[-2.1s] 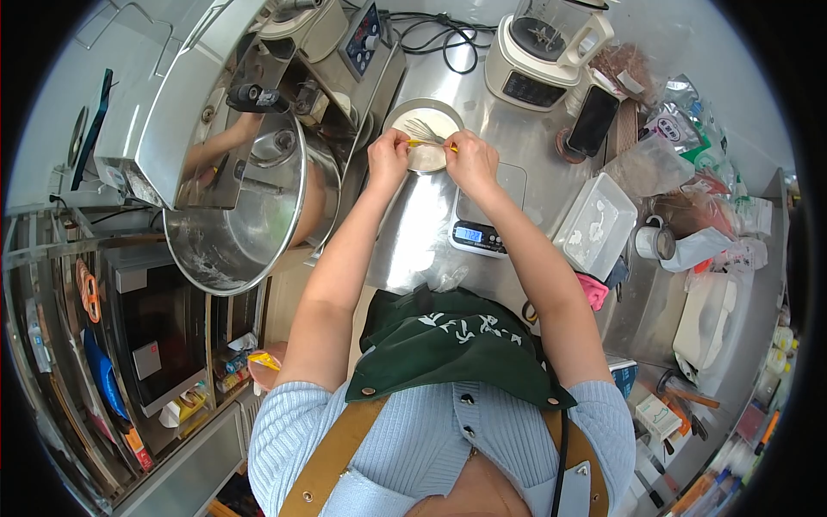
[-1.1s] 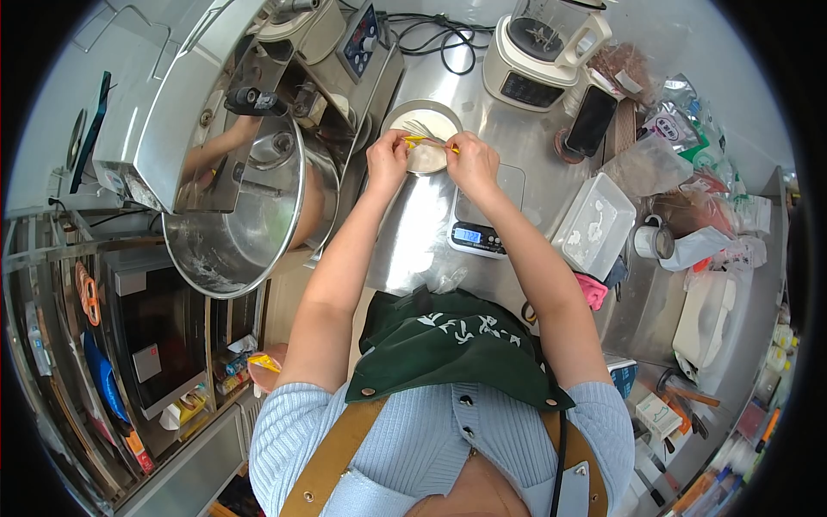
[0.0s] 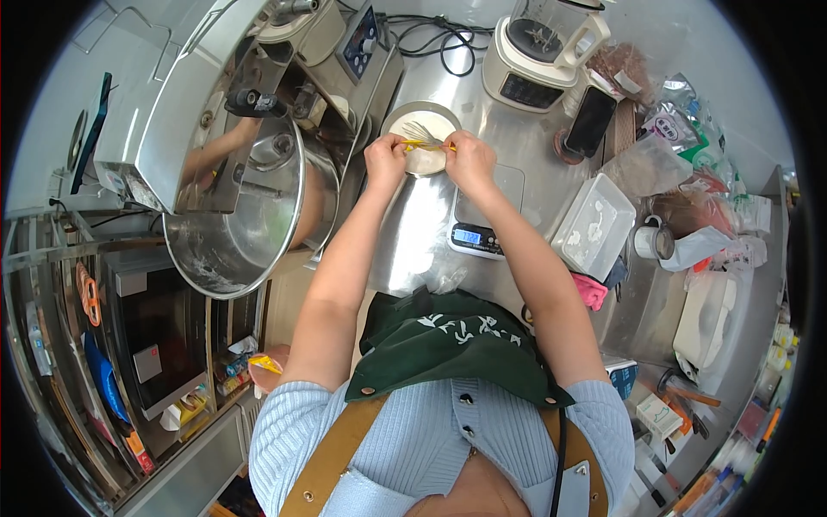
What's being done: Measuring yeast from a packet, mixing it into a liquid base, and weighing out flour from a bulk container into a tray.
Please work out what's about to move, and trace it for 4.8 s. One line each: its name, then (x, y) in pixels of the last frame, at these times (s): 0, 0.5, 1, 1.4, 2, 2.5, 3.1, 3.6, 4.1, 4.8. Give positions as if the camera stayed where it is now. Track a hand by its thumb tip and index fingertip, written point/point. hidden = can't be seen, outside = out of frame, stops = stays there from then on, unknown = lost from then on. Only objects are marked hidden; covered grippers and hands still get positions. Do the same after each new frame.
yellow yeast packet: (425, 145) (427, 144) (427, 143) (426, 140) (425, 144) (428, 130) (434, 152) (382, 267) (282, 360) (268, 374)
left hand: (401, 144)/(403, 141) (401, 146)/(403, 143) (404, 148)/(406, 145) (404, 149)/(406, 144) (398, 147)/(400, 144) (392, 138)/(392, 136) (413, 166)/(416, 167) (373, 274)/(378, 268) (283, 366)/(286, 362) (282, 376)/(289, 374)
right hand: (449, 149)/(447, 147) (448, 148)/(449, 146) (451, 147)/(449, 146) (452, 147)/(450, 146) (450, 147)/(452, 142) (450, 140)/(450, 121) (446, 144)/(448, 140) (384, 261)/(392, 253) (319, 335)/(323, 329) (305, 360)/(309, 352)

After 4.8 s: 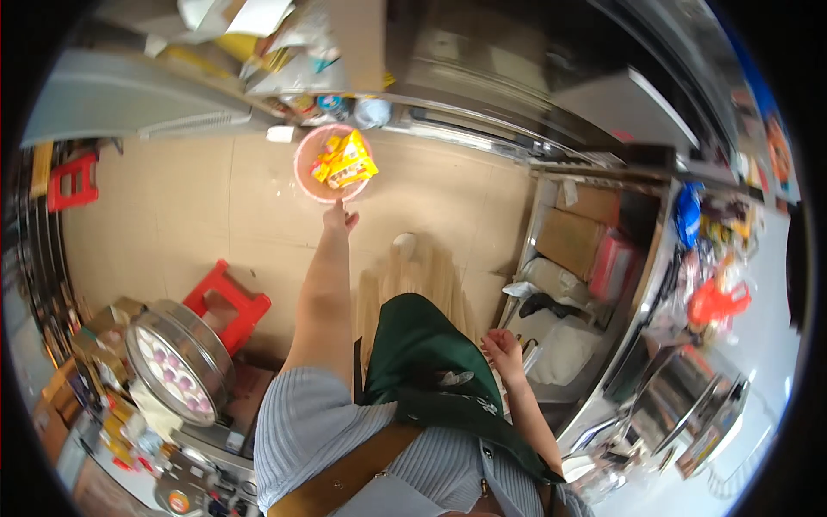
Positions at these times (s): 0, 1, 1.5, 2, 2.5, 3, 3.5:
left hand: (343, 197)/(344, 204) (591, 405)/(586, 397) (612, 396)/(613, 381) (609, 401)/(604, 397) (609, 405)/(604, 404) stops
right hand: (487, 339)/(490, 333) (622, 411)/(627, 409) (625, 422)/(625, 418) stops

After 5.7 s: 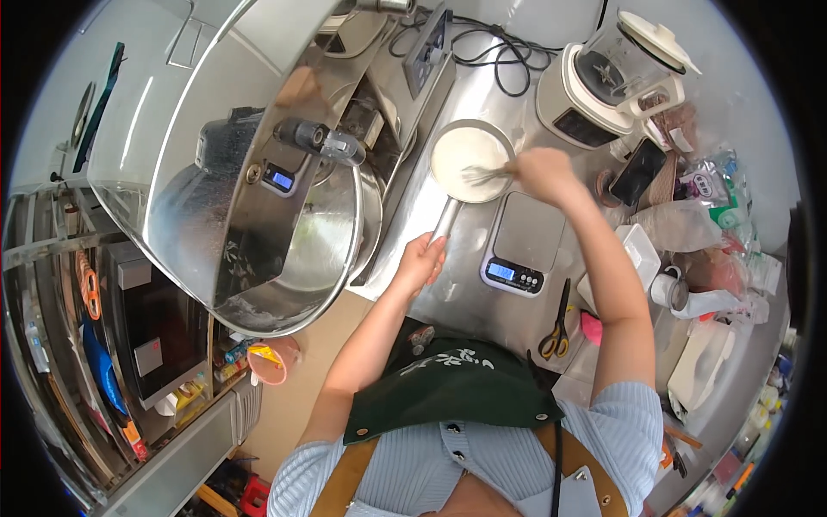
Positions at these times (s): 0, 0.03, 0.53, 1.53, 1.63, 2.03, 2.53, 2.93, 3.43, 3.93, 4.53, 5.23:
metal whisk: (490, 173) (480, 174) (494, 169) (479, 148) (491, 158) (473, 169) (489, 173) (483, 150) (480, 171) (500, 155) (502, 167) (477, 171)

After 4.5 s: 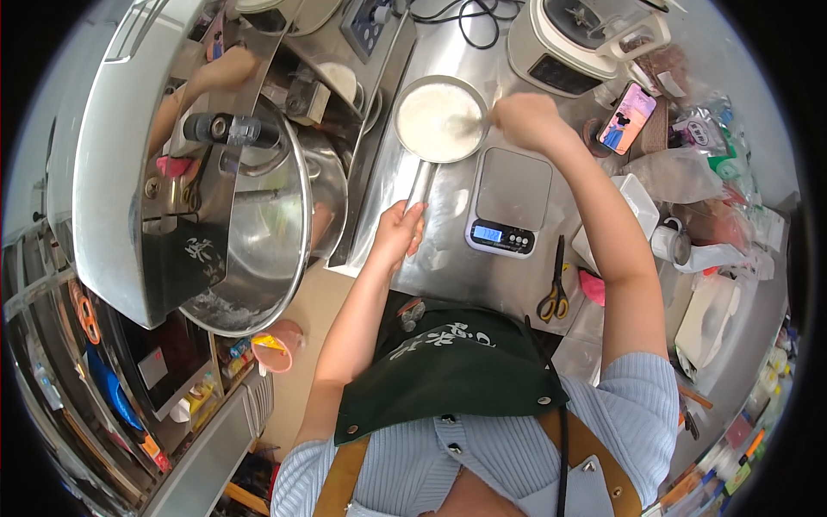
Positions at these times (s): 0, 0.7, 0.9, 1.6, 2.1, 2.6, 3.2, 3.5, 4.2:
metal whisk: (473, 124) (448, 132) (442, 121) (458, 130) stops
silver digital kitchen scale: (509, 202) (509, 202) (509, 202) (509, 202) (534, 209) (531, 221) (527, 235) stops
white plastic tray: (632, 213) (632, 213) (632, 213) (614, 223) (640, 216) (560, 210) (551, 199) stops
black and yellow scissors: (556, 286) (556, 286) (556, 286) (556, 286) (556, 286) (556, 286) (550, 283) (580, 287) (603, 292)
left hand: (421, 205)/(426, 209) (417, 204)/(422, 209) (409, 201)/(416, 206) (443, 240)/(438, 208) (479, 240)/(485, 189) (430, 257)/(425, 230) (419, 268)/(417, 253) (430, 269)/(428, 256) (421, 280)/(418, 269)
right hand: (509, 124)/(501, 124) (489, 138)/(482, 134) (465, 138)/(460, 125) (626, 252)/(628, 255) (644, 251)/(644, 250) (530, 238)/(529, 238) (538, 302)/(553, 293) (571, 292)/(587, 285) (568, 259)/(571, 255)

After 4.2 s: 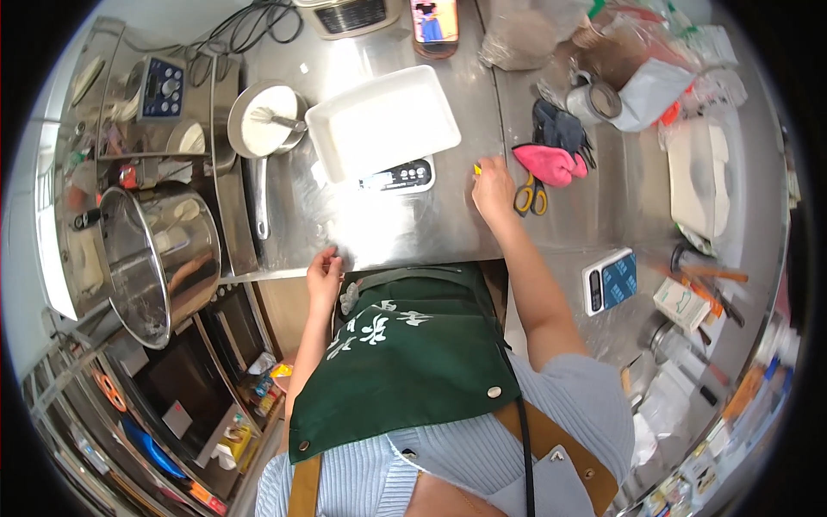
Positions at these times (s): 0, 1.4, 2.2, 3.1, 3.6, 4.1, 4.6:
small yellow packet scrap: (477, 169) (310, 344) (324, 335) (326, 337) (343, 351) hidden hidden
left hand: (339, 259)/(334, 250) (307, 346)/(309, 341) (319, 337)/(321, 331) (320, 341)/(322, 335) (338, 353)/(340, 349) (389, 345)/(390, 343) (374, 347)/(374, 346)
right hand: (479, 175)/(481, 170) (427, 200)/(430, 198) (430, 198)/(437, 196) (420, 209)/(426, 205) (371, 304)/(371, 297) (382, 245)/(385, 239) (369, 171)/(375, 169)

